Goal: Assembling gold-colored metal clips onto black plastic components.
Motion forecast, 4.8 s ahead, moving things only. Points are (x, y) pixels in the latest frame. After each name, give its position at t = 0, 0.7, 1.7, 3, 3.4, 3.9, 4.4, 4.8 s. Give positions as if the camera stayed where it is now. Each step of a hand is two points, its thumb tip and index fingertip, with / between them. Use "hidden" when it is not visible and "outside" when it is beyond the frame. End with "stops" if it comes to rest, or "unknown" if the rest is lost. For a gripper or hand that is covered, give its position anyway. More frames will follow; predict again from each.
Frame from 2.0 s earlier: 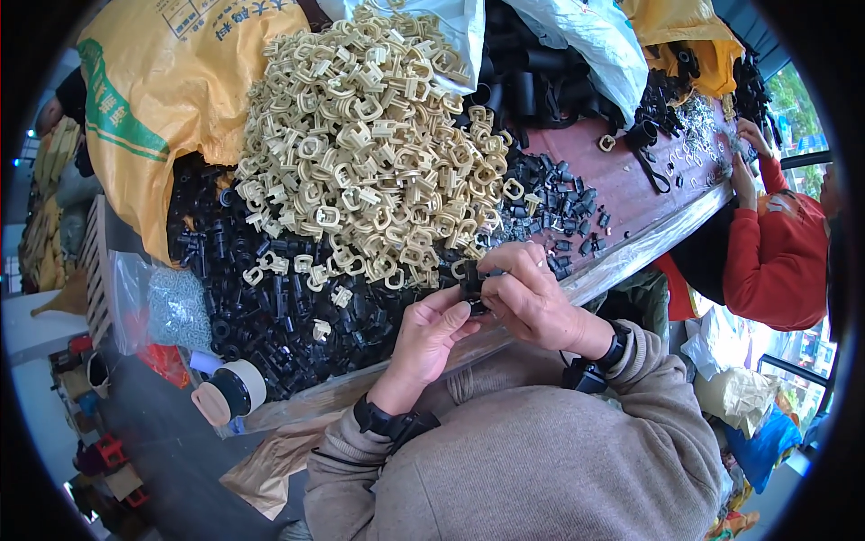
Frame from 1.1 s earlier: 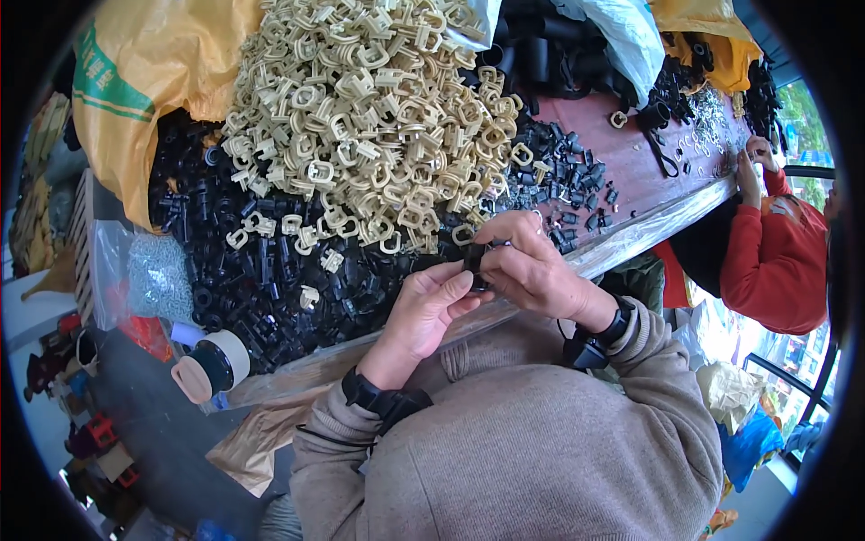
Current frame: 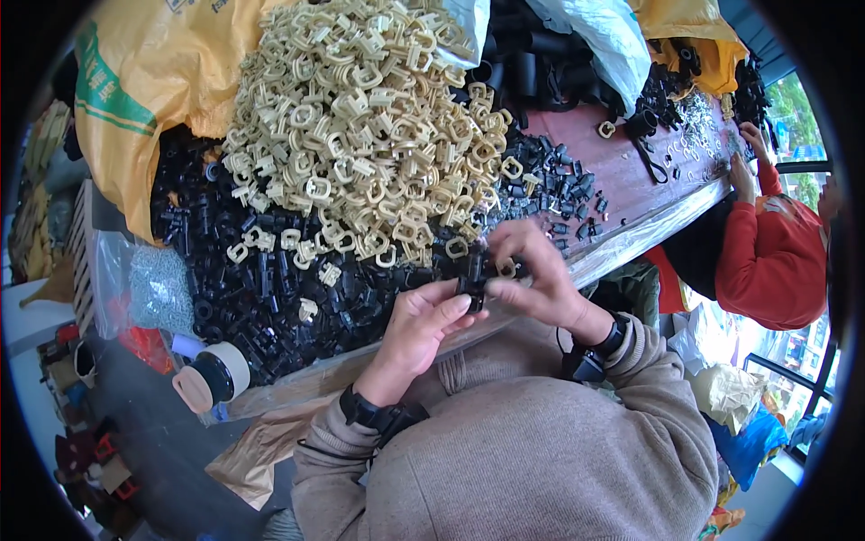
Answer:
black plastic inner core: (473, 277) (469, 267) (470, 270) (457, 269) (457, 272) (482, 275) (481, 286) (492, 292)
gold-colored clip: (507, 268) (493, 258) (477, 283) (459, 285) (460, 287) (486, 290) (481, 303) (492, 307)
small black plastic button: hidden hidden hidden hidden (578, 218) (513, 285) (491, 291) (495, 289)
left hand: (462, 298)/(474, 283) (459, 284)/(471, 267) (466, 293)/(468, 274) (449, 284)/(458, 277) (451, 288)/(459, 282) (475, 292)/(480, 278) (474, 305)/(480, 292) (477, 302)/(487, 292)
right hand: (497, 277)/(503, 249) (503, 262)/(490, 245) (483, 278)/(487, 275) (585, 215)/(589, 201) (575, 221)/(579, 205) (514, 295)/(511, 279) (489, 305)/(488, 280) (493, 307)/(493, 269)

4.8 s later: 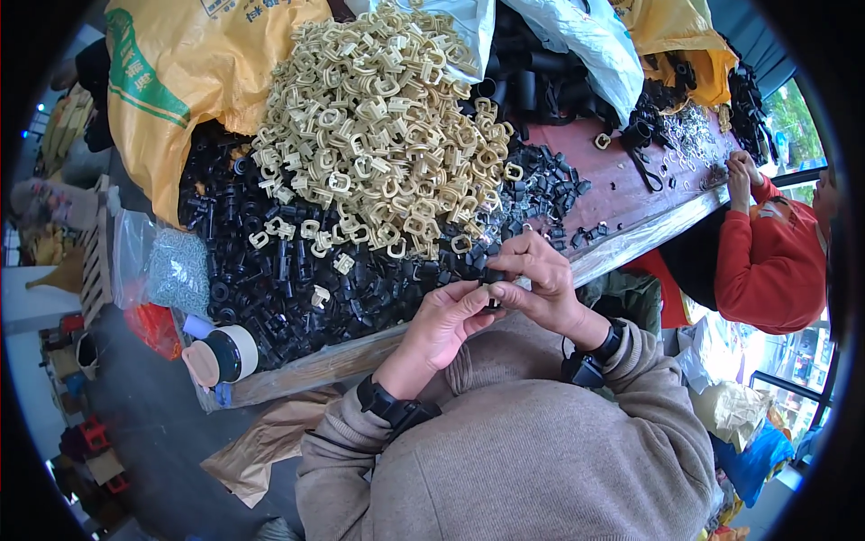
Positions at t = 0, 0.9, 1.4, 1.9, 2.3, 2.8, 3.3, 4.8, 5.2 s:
black plastic inner core: (492, 281) (482, 277) (456, 271) (455, 272) (462, 274) (452, 286) (445, 266) hidden hidden
gold-colored clip: (492, 296) (481, 288) (452, 283) (453, 272) (456, 272) (454, 285) hidden hidden hidden
black cylindrical handle shell: hidden hidden (549, 105) (501, 257) (501, 270) (491, 288) (485, 274) (531, 325) hidden
left hand: (478, 292)/(488, 285) (475, 285)/(488, 273) (447, 282)/(454, 264) (450, 273)/(457, 256) (456, 274)/(456, 261) (463, 289)/(460, 269) (466, 287)/(434, 230) (506, 295)/(487, 225) (298, 250)/(278, 227)
right hand: (492, 295)/(492, 258) (539, 118)/(548, 100) (542, 113)/(546, 92) (499, 276)/(489, 232) (498, 293)/(483, 254) (488, 307)/(468, 261) (498, 317)/(467, 241) (539, 374)/(511, 313) (623, 333)/(630, 310)

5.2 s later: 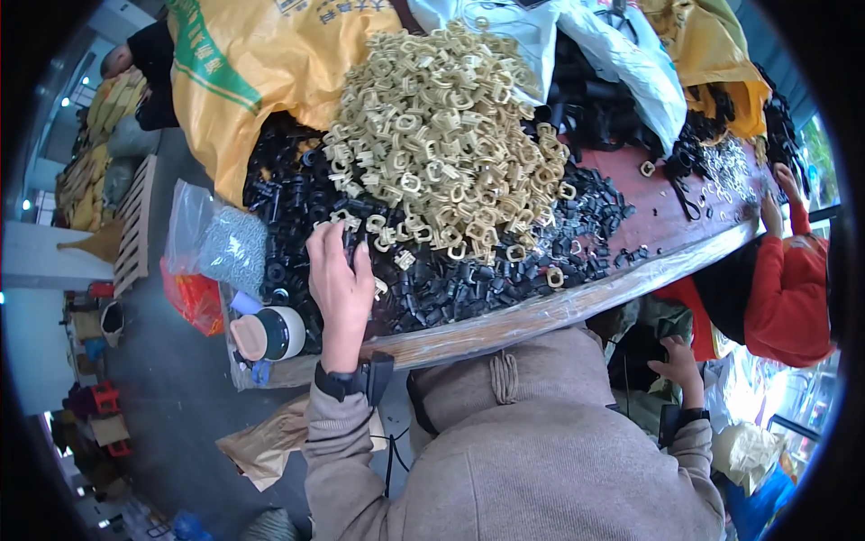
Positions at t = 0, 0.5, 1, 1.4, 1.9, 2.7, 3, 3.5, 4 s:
black plastic inner core: hidden (337, 247) (388, 277) (463, 290) (514, 279) (507, 264) (509, 267) (523, 267) (534, 281)
left hand: (361, 242)/(344, 219) (339, 247)/(326, 227) (370, 269)/(387, 240) (459, 285)/(483, 264) (540, 290)/(538, 275) (533, 261)/(530, 273) (532, 266)/(532, 279) (521, 257)/(536, 260) (523, 279)/(540, 280)
right hand: (653, 357)/(662, 335) (593, 288)/(588, 274) (575, 266)/(575, 260) (570, 264)/(572, 256) (557, 274)/(559, 275) (552, 266)/(556, 258) (550, 271)/(549, 260) (547, 286)/(547, 272) (545, 299)/(545, 289)

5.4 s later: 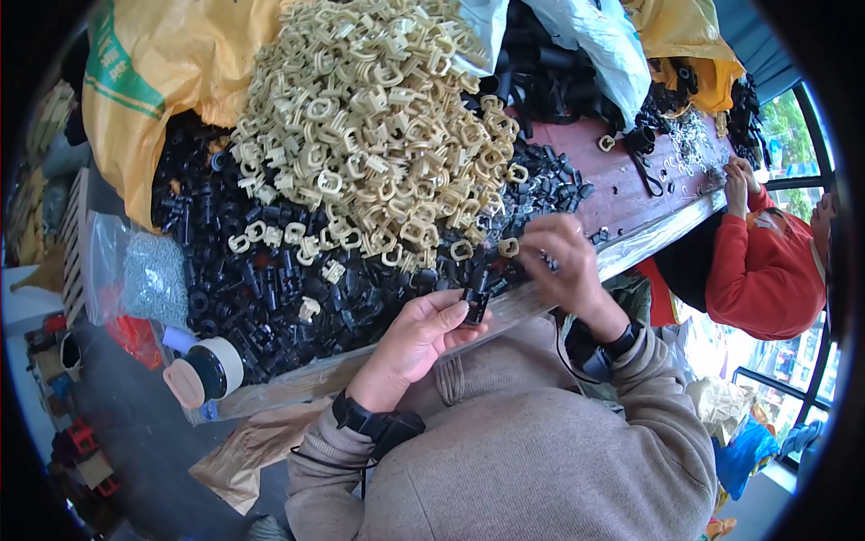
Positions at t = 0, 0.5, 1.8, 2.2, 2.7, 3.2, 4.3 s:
black plastic inner core: (476, 296) (482, 278) (455, 259) (450, 263) (465, 270) stops
left hand: (463, 306)/(480, 300) (465, 287)/(481, 284) (441, 274)/(458, 262) (435, 278)/(449, 264) (454, 283)/(465, 270) stops
right hand: (527, 270)/(525, 251) (542, 222)/(543, 204) (513, 267)/(510, 254) (496, 274)/(489, 263) (496, 294)/(488, 283) (496, 290)/(492, 280) (503, 272)/(507, 276)

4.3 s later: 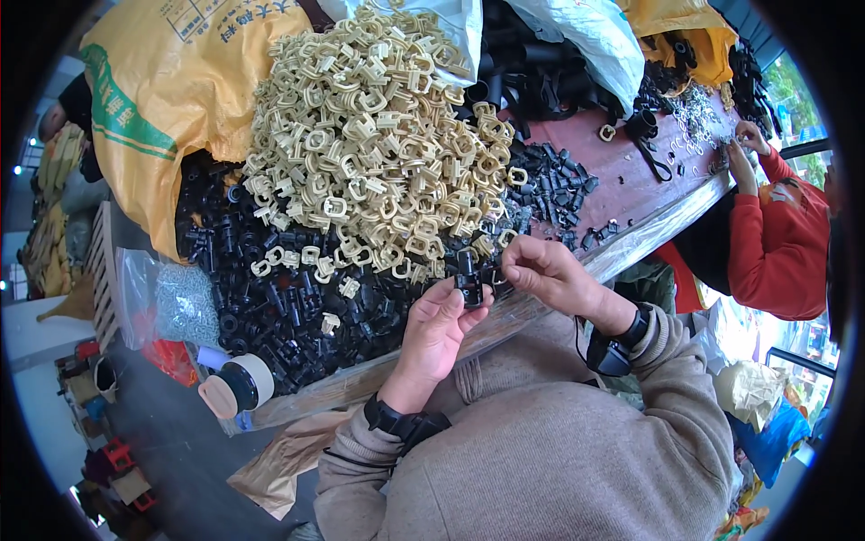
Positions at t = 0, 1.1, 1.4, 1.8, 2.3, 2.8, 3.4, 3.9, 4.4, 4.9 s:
black plastic inner core: (469, 277) (482, 291) (481, 279) (480, 280) (469, 276) (487, 287) (495, 295) (528, 274) (540, 238) (529, 248)
gold-colored clip: (507, 239) (507, 239) (502, 232) (500, 282) (492, 288) (495, 305) (498, 305) (529, 284) (545, 251) (538, 268)
small black plastic button: hidden hidden hidden hidden hidden hidden hidden hidden (558, 239) (549, 263)
left hand: (455, 295)/(468, 278) (478, 309)/(487, 292) (474, 295)/(483, 279) (466, 300)/(484, 282) (459, 293)/(474, 275) (480, 308)/(484, 286) (487, 307)/(496, 303) (518, 280)/(528, 281) (534, 248)/(543, 243) (527, 267)/(530, 254)
right hand: (505, 276)/(511, 279) (535, 263)/(539, 239) (511, 248)/(512, 234) (513, 287)/(506, 287) (503, 301)/(498, 283) (509, 296)/(510, 295) (611, 232)/(622, 214) (546, 241)/(556, 232) (564, 241)/(560, 230) (556, 265)/(543, 243)

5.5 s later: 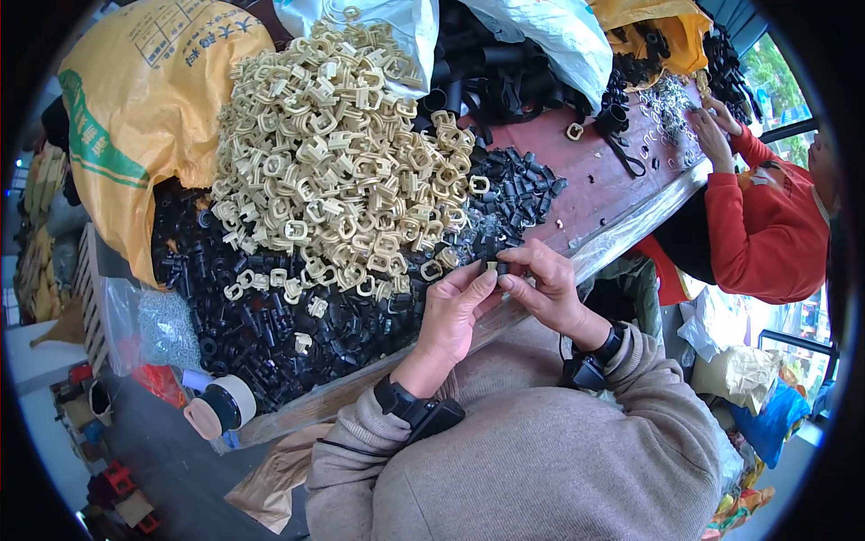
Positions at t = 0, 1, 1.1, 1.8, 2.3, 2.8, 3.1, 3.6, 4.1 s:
black plastic inner core: (492, 257) (496, 277) (503, 284) (506, 279) (477, 271) (486, 271) (478, 274) (477, 289) (478, 311)
gold-colored clip: (493, 269) (499, 281) (505, 285) (514, 280) (482, 278) (486, 283) (474, 286) (465, 289) (474, 310)
small black plastic button: (503, 268) (507, 276) (511, 284) hidden hidden hidden hidden hidden hidden
black cylindrical handle shell with strap: (611, 120) (611, 120) (611, 120) (611, 120) (604, 109) (589, 146) (584, 196) (520, 282) (510, 309)
left hand: (490, 276)/(496, 259) (494, 285)/(500, 271) (499, 288)/(508, 279) (512, 294)/(510, 289) (485, 280)/(486, 262) (483, 281)/(483, 266) (472, 284)/(475, 271) (466, 292)/(472, 280) (476, 309)/(480, 298)
right hand: (502, 281)/(502, 254) (504, 287)/(505, 265) (507, 298)/(512, 270) (514, 259)/(527, 244) (575, 110)/(583, 96) (576, 149)/(590, 116) (599, 197)/(566, 169) (505, 315)/(499, 266) (510, 329)/(491, 290)

